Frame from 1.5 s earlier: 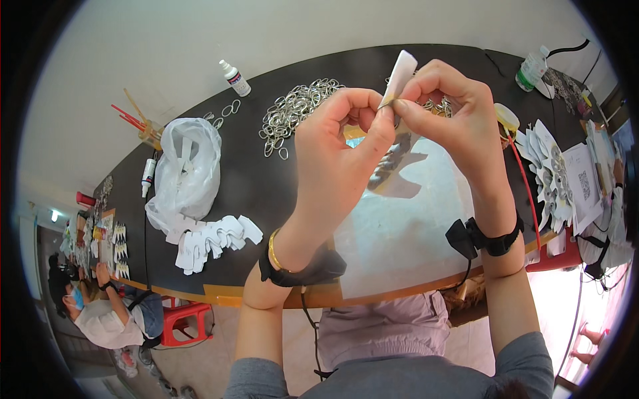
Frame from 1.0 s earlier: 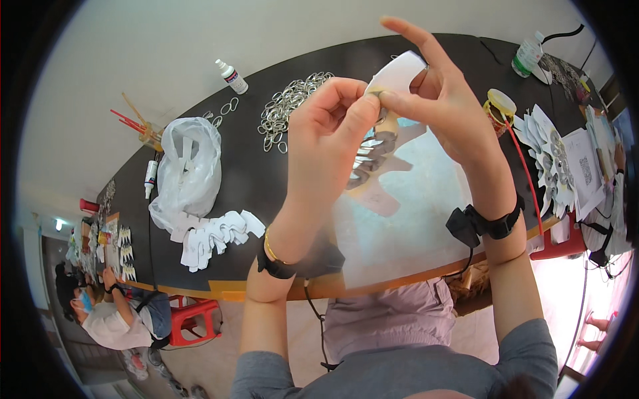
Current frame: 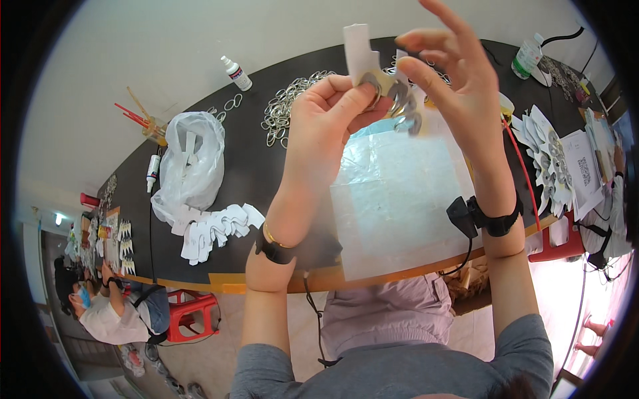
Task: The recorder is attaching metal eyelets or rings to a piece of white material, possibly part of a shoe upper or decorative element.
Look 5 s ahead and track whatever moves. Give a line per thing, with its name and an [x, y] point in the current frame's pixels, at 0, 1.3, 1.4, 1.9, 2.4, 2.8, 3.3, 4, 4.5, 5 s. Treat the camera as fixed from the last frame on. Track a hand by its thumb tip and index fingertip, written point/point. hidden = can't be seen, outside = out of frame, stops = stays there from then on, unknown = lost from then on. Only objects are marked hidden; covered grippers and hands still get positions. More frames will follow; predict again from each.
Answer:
white shoe upper piece with metal rings: [391, 92] [372, 89] [379, 97] [376, 92] [375, 87] [367, 91] [371, 99] [375, 99] [374, 105] [376, 104]
left hand: [370, 89]/[374, 88] [360, 79]/[360, 81] [359, 78]/[356, 80] [357, 82]/[355, 76] [359, 85]/[353, 72] [353, 78]/[350, 74] [358, 78]/[356, 73] [355, 79]/[347, 78] stops
right hand: [400, 67]/[416, 7] [377, 91]/[381, 86] [377, 92]/[380, 92] [383, 78]/[381, 79] [371, 85]/[370, 89] [371, 88]/[370, 92] [377, 86]/[378, 88] [377, 93]/[382, 98] [374, 94]/[381, 100] [377, 76]/[381, 67]

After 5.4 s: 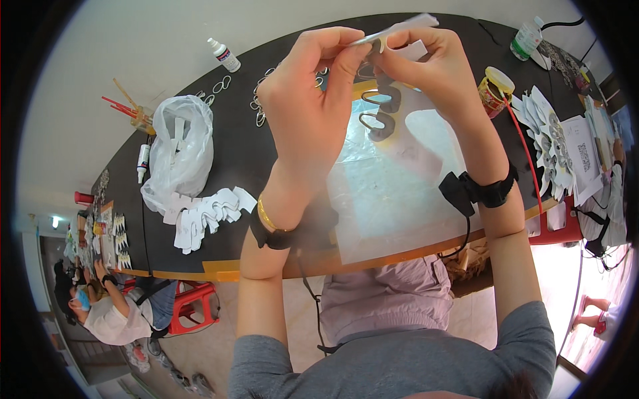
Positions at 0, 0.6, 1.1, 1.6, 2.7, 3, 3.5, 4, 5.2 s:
white shoe upper piece with metal rings: [387, 88] [429, 130] [419, 96] [417, 86] [421, 87] [421, 90] [443, 116] [389, 85] [378, 46]
left hand: [361, 49]/[352, 42] [346, 78]/[400, 73] [332, 49]/[363, 68] [376, 69]/[372, 79] [371, 55]/[398, 81] [396, 74]/[393, 102] [425, 100]/[402, 124] [339, 47]/[352, 69] [339, 40]/[354, 34]
right hand: [376, 63]/[377, 58] [424, 150]/[452, 128] [508, 102]/[494, 11] [372, 96]/[427, 66] [402, 69]/[421, 14] [422, 47]/[439, 19] [463, 60]/[461, 20] [405, 58]/outside [376, 42]/outside

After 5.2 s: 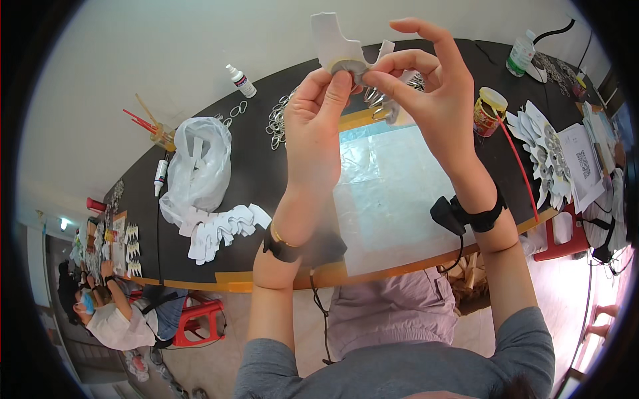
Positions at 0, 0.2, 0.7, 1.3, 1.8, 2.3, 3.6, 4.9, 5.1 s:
white shoe upper piece with metal rings: [373, 80] [374, 79] [365, 77] [368, 85] [367, 86] [373, 99] [356, 112] [561, 154] [550, 150]
left hand: [342, 76]/[355, 70] [342, 74]/[354, 68] [347, 78]/[351, 70] [343, 76]/[352, 73] [348, 78]/[356, 71] [344, 73]/[351, 70] [309, 89]/[333, 91] [373, 325]/[385, 308] [343, 305]/[348, 292]
right hand: [372, 77]/[391, 31] [372, 80]/[395, 29] [370, 82]/[392, 43] [368, 92]/[383, 59] [366, 93]/[381, 61] [379, 74]/[389, 39] [353, 110]/[348, 56] [552, 162]/[562, 154] [579, 187]/[582, 171]

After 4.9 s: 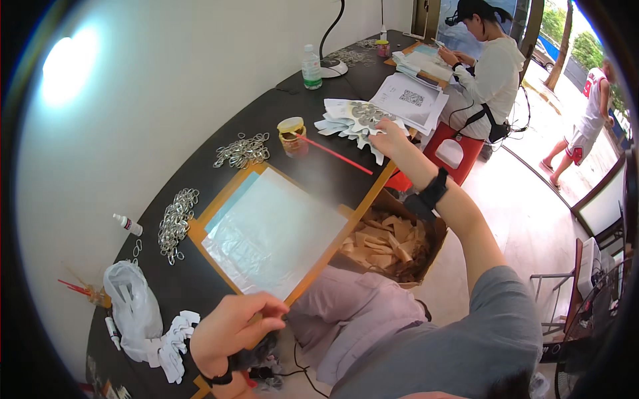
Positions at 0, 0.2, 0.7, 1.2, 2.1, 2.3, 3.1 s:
white shoe upper piece with metal rings: [365, 117] [351, 126] stops
left hand: [275, 335]/[275, 320] [264, 343]/[262, 333] [223, 340]/[222, 339] [183, 350]/[162, 337] [182, 355]/[169, 337] [185, 348]/[171, 332] [187, 361]/[169, 347]
right hand: [363, 130]/[367, 116] [381, 124]/[378, 112] [320, 243]/[311, 246] [301, 248]/[292, 251] [301, 240]/[294, 243] [303, 232]/[296, 234] [297, 243]/[292, 243]

